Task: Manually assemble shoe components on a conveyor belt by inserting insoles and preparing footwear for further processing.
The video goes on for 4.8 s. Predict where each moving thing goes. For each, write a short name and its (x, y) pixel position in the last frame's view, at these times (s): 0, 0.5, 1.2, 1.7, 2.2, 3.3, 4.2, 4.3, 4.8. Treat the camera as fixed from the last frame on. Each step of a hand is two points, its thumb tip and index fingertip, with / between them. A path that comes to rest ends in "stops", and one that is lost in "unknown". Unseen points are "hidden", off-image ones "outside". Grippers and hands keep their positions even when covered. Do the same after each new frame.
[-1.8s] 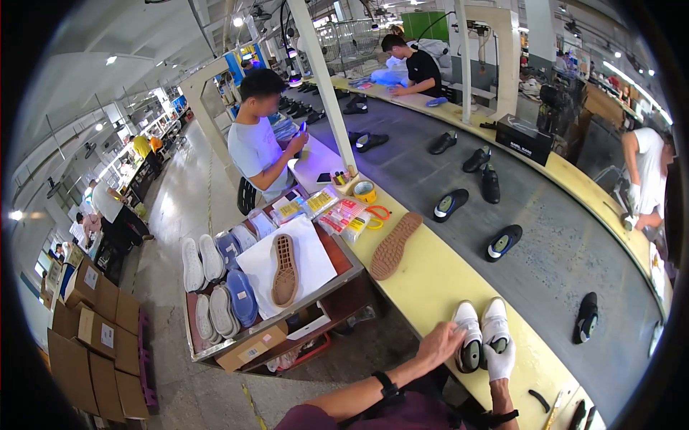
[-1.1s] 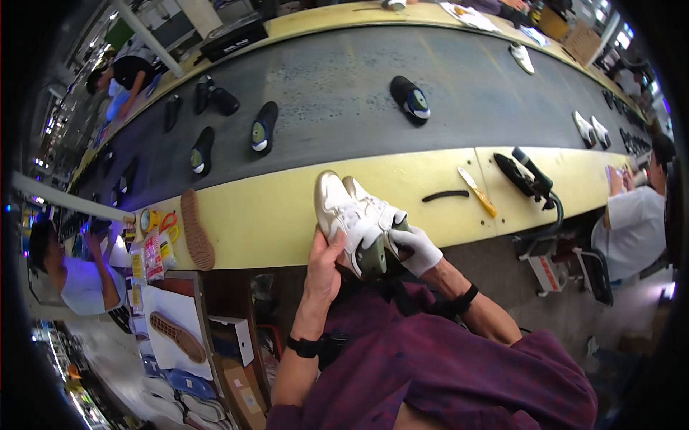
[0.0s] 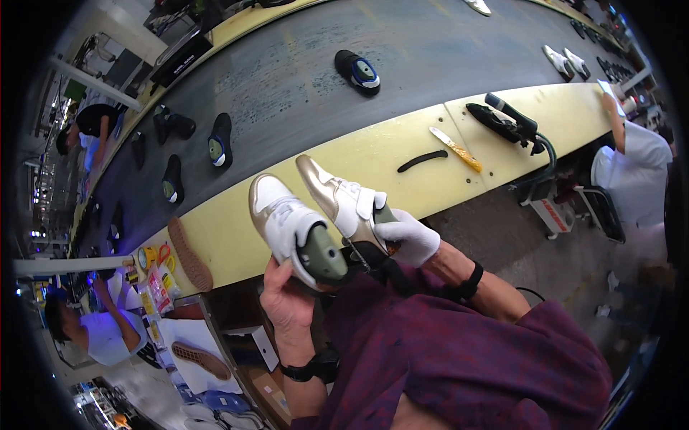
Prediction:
white strap sneaker with green last: (295, 231) (286, 268) (267, 222) (258, 204) (254, 203) (253, 209) stops
white strap sneaker with green last: (344, 204) (348, 218) (307, 193) (290, 196) stops
black strap shoe: (357, 71) (357, 71) (357, 71) (347, 71) (342, 69) (399, 176) (384, 174) (376, 183) (372, 180)
black handheld iron with hose: (503, 119) (503, 119) (503, 119) (503, 119) (503, 119) (503, 119) (416, 153) (399, 171) (404, 158)
left hand: (283, 264)/(287, 231) (274, 306)/(286, 255) (251, 234)/(255, 226) (264, 225)/(241, 213) (258, 223)/(237, 212) (357, 199)/(358, 163) (356, 209)/(352, 190) (359, 210)/(354, 192) (367, 207)/(353, 189)
right hand: (373, 230)/(352, 216) (375, 239)/(362, 232) (310, 220)/(318, 203) (344, 91)/(362, 80) (362, 86)/(352, 93) (426, 127)/(433, 117) (398, 168)/(413, 154) (383, 185)/(398, 174) (395, 169)/(414, 161)

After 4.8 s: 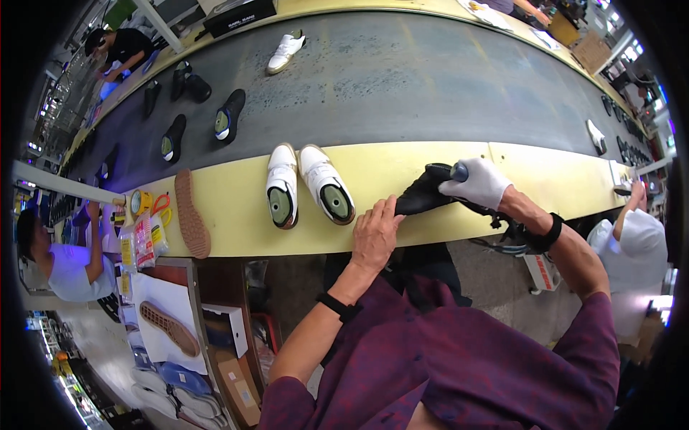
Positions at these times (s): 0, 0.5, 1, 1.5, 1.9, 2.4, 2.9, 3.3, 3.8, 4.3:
black strap shoe: (422, 193) (423, 194) (420, 196) (426, 186) (428, 189) (438, 186) (438, 187) (435, 185) (423, 195) (438, 215)
black handheld iron with hose: (461, 182) (460, 186) (450, 190) (518, 162) (529, 170) stops
left hand: (399, 219)/(391, 198) (412, 245)/(399, 211) (410, 247)/(398, 212) (411, 200)/(389, 187) (426, 196)/(404, 195) (429, 195)/(415, 190) (429, 190)/(416, 187) (426, 185)/(415, 185) (417, 190)/(406, 192) (439, 225)/(428, 199)
right hand: (441, 189)/(456, 187) (440, 189)/(455, 187) (429, 197)/(444, 195) (514, 174)/(516, 171) (455, 183)/(449, 153) (449, 198)/(441, 165) (446, 194)/(438, 181) (445, 187)/(445, 181) (440, 200)/(440, 195) (450, 201)/(454, 174)

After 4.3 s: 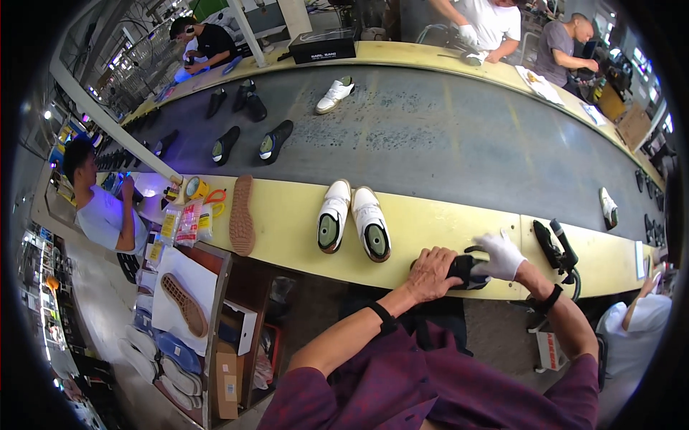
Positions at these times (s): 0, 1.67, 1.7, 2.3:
white strap sneaker with green last: (333, 215) (436, 232) (454, 236) (620, 363)
white strap sneaker with green last: (370, 224) (531, 250) (551, 259) hidden
black strap shoe: (461, 272) (396, 155) stops
left hand: (458, 280)/(454, 255) (448, 225)/(437, 220) (456, 232)/(444, 229) (616, 373)/(618, 345)
right hand: (473, 261)/(481, 238) (505, 288)/(499, 276) (526, 299)/(520, 283) (595, 400)/(596, 396)

